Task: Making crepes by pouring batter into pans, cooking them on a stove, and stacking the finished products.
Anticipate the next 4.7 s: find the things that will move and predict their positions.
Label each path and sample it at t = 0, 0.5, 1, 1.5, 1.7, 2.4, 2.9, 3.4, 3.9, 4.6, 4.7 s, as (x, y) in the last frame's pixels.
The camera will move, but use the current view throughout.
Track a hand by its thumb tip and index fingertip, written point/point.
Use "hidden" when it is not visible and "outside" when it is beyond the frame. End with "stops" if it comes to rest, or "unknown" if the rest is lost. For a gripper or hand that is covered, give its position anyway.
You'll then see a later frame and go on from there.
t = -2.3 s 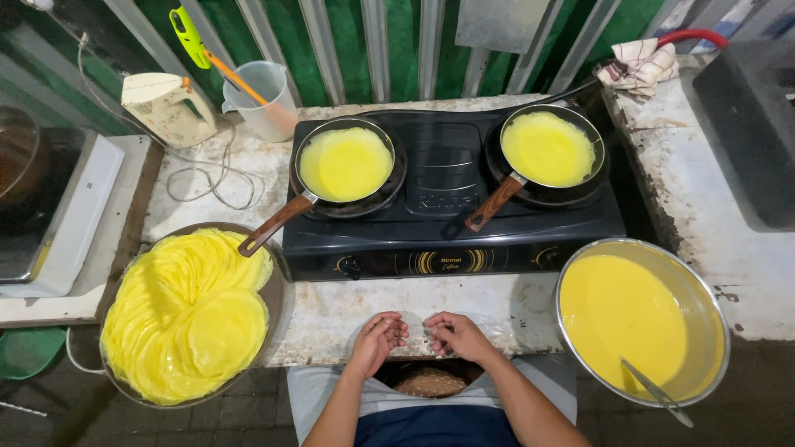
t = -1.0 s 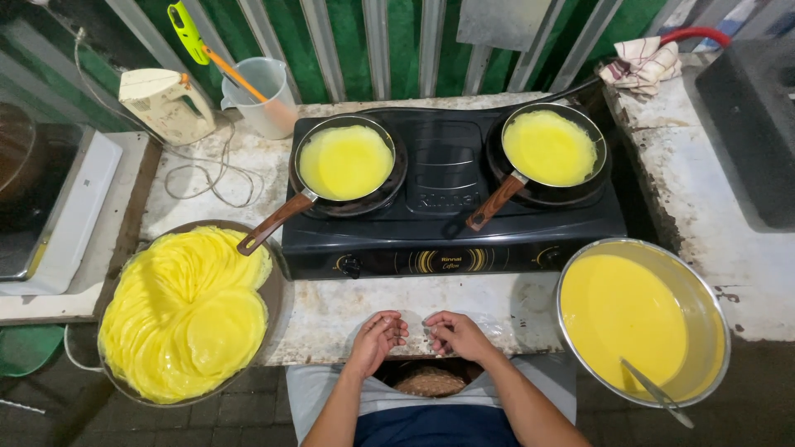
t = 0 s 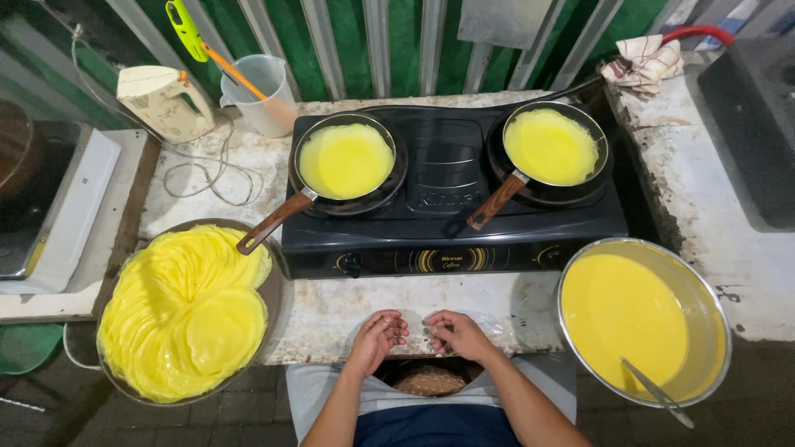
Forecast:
left hand: (392, 317)/(399, 316) (392, 316)/(399, 315) (392, 316)/(399, 315) (435, 393)/(429, 400) (440, 412)/(437, 414) (450, 410)/(461, 392) (442, 402)/(431, 406) (453, 390)/(442, 399) (443, 379)/(433, 392) stops
right hand: (432, 328)/(426, 327) (432, 327)/(426, 326) (432, 327)/(424, 327) (433, 325)/(426, 325) (433, 326)/(425, 326) (432, 327)/(424, 329) (433, 330)/(426, 330) (433, 332)/(426, 331) (434, 329)/(427, 328) (527, 193)/(484, 193) (511, 183)/(497, 190)

